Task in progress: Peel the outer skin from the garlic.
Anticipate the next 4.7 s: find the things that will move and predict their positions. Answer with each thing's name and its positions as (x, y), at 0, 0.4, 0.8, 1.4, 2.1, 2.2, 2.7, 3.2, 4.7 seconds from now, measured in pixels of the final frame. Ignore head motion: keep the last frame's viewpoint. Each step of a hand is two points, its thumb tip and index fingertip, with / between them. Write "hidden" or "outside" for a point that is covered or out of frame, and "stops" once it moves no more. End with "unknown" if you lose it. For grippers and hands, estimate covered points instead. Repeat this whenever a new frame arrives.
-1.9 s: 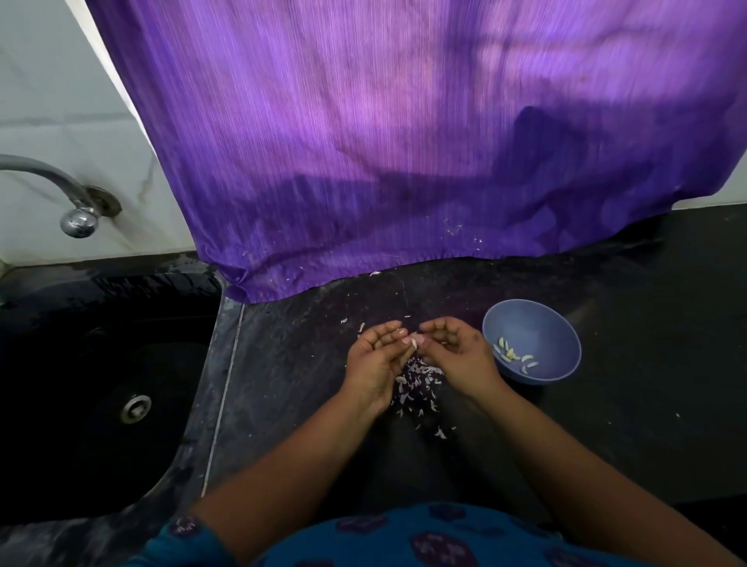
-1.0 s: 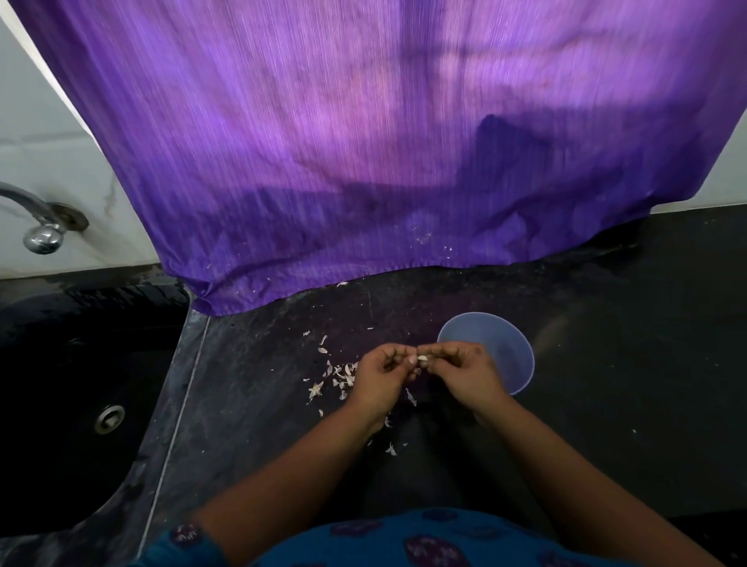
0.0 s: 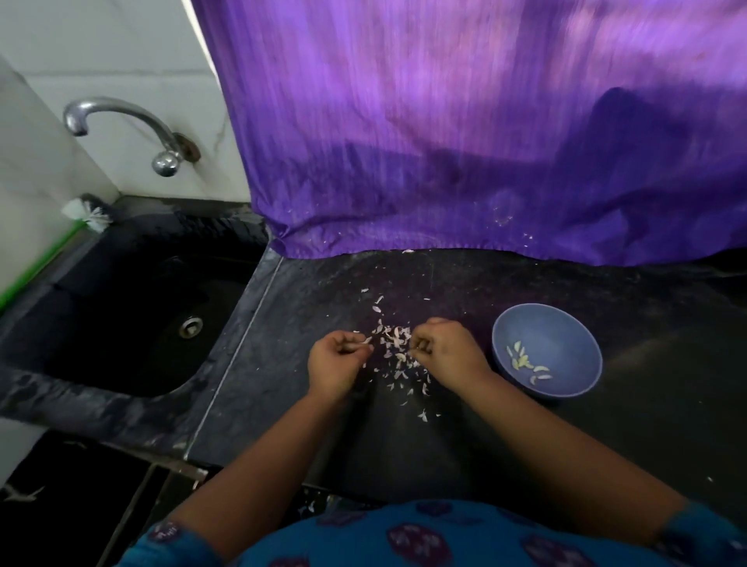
small garlic clove: hidden hidden hidden hidden hidden hidden hidden (397, 322) (427, 308)
left hand: (371, 347)/(365, 343) (367, 355)/(364, 356) (406, 355)/(408, 358) (398, 347)/(405, 344) (366, 346)/(379, 343) (372, 341)/(379, 337) (371, 345)/(370, 343) (396, 324)/(399, 318) (427, 306)/(435, 312)
right hand: (412, 349)/(410, 348) (414, 352)/(400, 345) (409, 363)/(409, 359) (420, 352)/(404, 343) (415, 344)/(410, 334) (410, 344)/(405, 338) (412, 341)/(403, 340) (399, 321)/(399, 317) (436, 306)/(434, 308)

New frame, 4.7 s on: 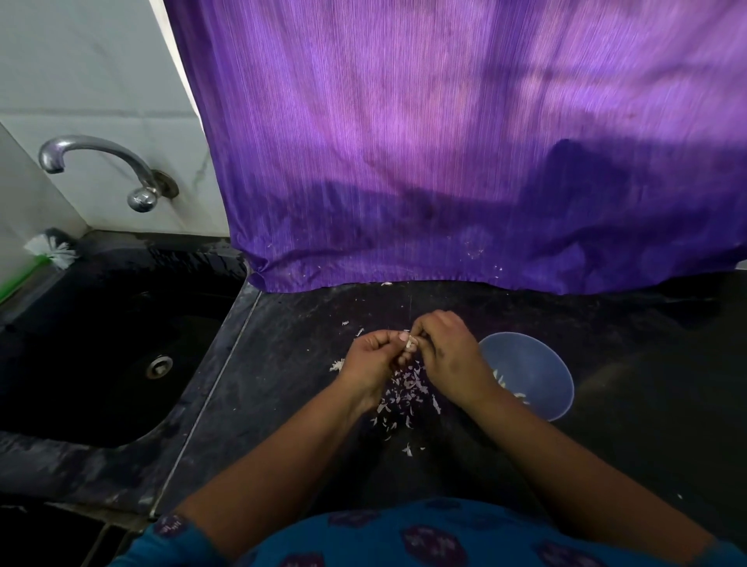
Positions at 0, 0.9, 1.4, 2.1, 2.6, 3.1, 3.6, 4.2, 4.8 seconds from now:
small garlic clove: (409, 340) (400, 330) (405, 332) (403, 332) (406, 334) (407, 332) (409, 331) (400, 326) (405, 332)
left hand: (408, 338)/(417, 344) (398, 333)/(406, 327) (403, 338)/(408, 329) (403, 337)/(407, 329) (403, 337)/(409, 330) (403, 335)/(410, 329) (405, 333)/(407, 333) (397, 332)/(400, 323) (399, 337)/(405, 329)
right hand: (417, 338)/(415, 339) (424, 334)/(423, 337) (428, 327)/(412, 328) (404, 335)/(407, 332) (411, 333)/(411, 333) (413, 332)/(411, 332) (417, 333)/(414, 336) (430, 339)/(412, 329) (416, 336)/(413, 327)

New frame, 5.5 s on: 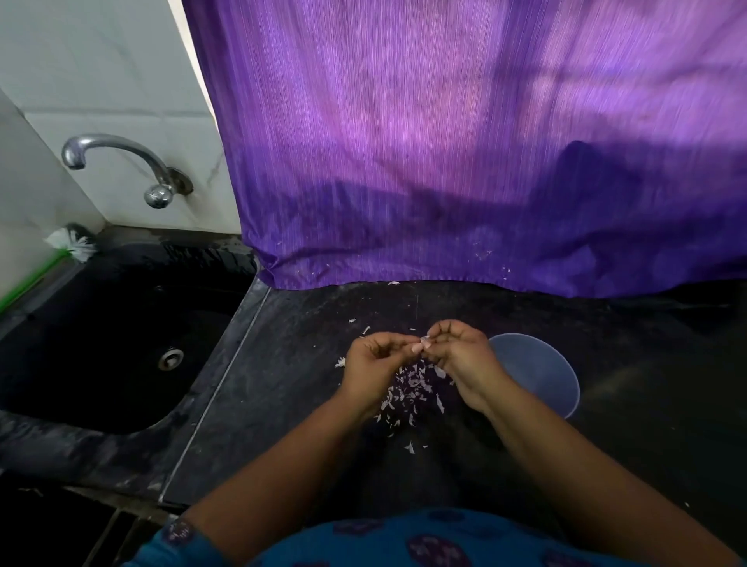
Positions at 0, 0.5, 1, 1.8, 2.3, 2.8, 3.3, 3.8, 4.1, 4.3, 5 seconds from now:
small garlic clove: (423, 343) (413, 342) (401, 346) (390, 332) (393, 325) (397, 319) (395, 321) (396, 323) (396, 317) stops
left hand: (420, 349)/(420, 343) (411, 343)/(409, 342) (401, 345)/(405, 336) (388, 330)/(392, 324) (391, 330)/(392, 321) (396, 328)/(398, 319) (392, 331)/(396, 320) (394, 331)/(397, 321) (391, 327)/(398, 318) stops
right hand: (424, 348)/(425, 337) (428, 343)/(432, 339) (422, 349)/(422, 340) (388, 334)/(400, 311) (390, 330)/(413, 312) (403, 323)/(412, 307) (397, 322)/(393, 324) (397, 324)/(393, 325) (405, 318)/(397, 321) (411, 318)/(398, 324) (422, 316)/(405, 320)

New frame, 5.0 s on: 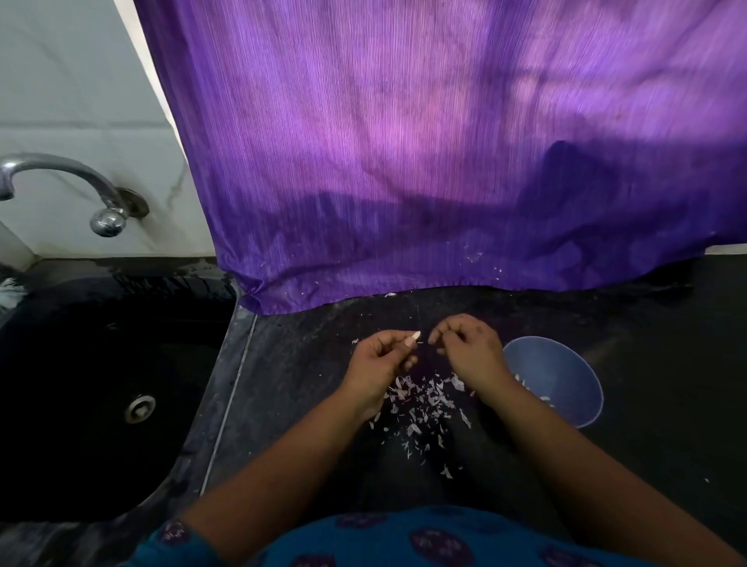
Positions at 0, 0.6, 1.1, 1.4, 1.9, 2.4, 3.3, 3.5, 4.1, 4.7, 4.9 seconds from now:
small garlic clove: (416, 336) (421, 341) (436, 356) (476, 359) hidden hidden hidden hidden hidden hidden hidden
left hand: (412, 343)/(419, 338) (414, 347)/(421, 348) (429, 356)/(435, 362) (457, 362)/(465, 370) (425, 360)/(426, 366) (368, 376)/(368, 368) (389, 388)/(382, 375) (406, 392)/(405, 385) (408, 396)/(406, 383) (402, 371)/(404, 368) (403, 375)/(405, 369)
right hand: (446, 333)/(431, 341) (433, 349)/(420, 338) (439, 360)/(435, 353) (481, 364)/(478, 354) (542, 371)/(527, 363) (408, 388)/(388, 367) (423, 378)/(423, 375) (418, 369)/(419, 372) (434, 387)/(427, 377) (435, 385)/(437, 377) (433, 378)/(424, 367)

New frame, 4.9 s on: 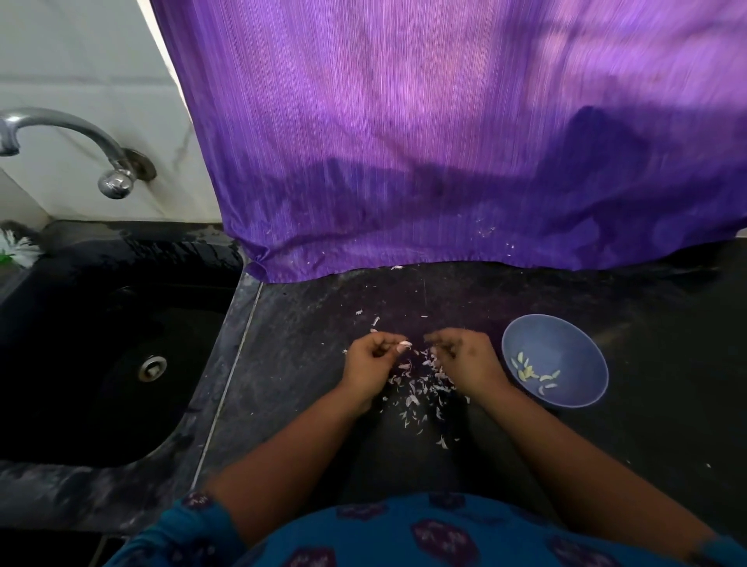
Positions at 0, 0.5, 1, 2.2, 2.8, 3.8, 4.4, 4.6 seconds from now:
small garlic clove: (405, 344) (417, 333) hidden (417, 316) (418, 321) (417, 323) (418, 319) (419, 317)
left hand: (404, 346)/(406, 341) (401, 341)/(406, 338) (392, 337)/(389, 340) (412, 318)/(419, 318) (412, 325)/(419, 321) (415, 326)/(421, 320) (414, 322)/(418, 316) (416, 321)/(420, 314)
right hand: (434, 352)/(426, 340) (421, 334)/(416, 331) (427, 336)/(418, 330) (418, 321)/(421, 312) (455, 311)/(439, 322) (419, 322)/(422, 320) (422, 317)/(421, 315) (422, 315)/(422, 314)

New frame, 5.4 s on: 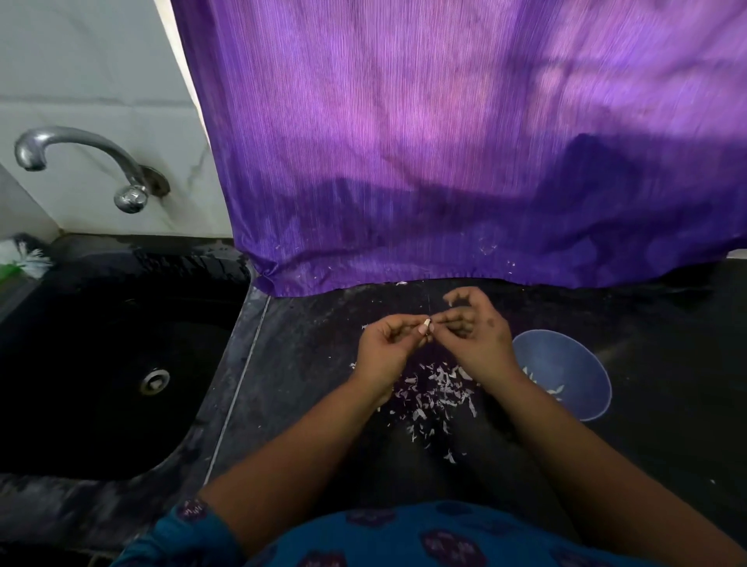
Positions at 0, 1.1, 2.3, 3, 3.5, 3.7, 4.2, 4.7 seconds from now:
right hand: (431, 328)/(444, 304) (438, 328)/(436, 327) (440, 328)/(436, 329) (436, 333)/(434, 333) (437, 334)/(438, 336) (434, 333)/(437, 334) (436, 326)/(434, 336) (431, 330)/(429, 336)

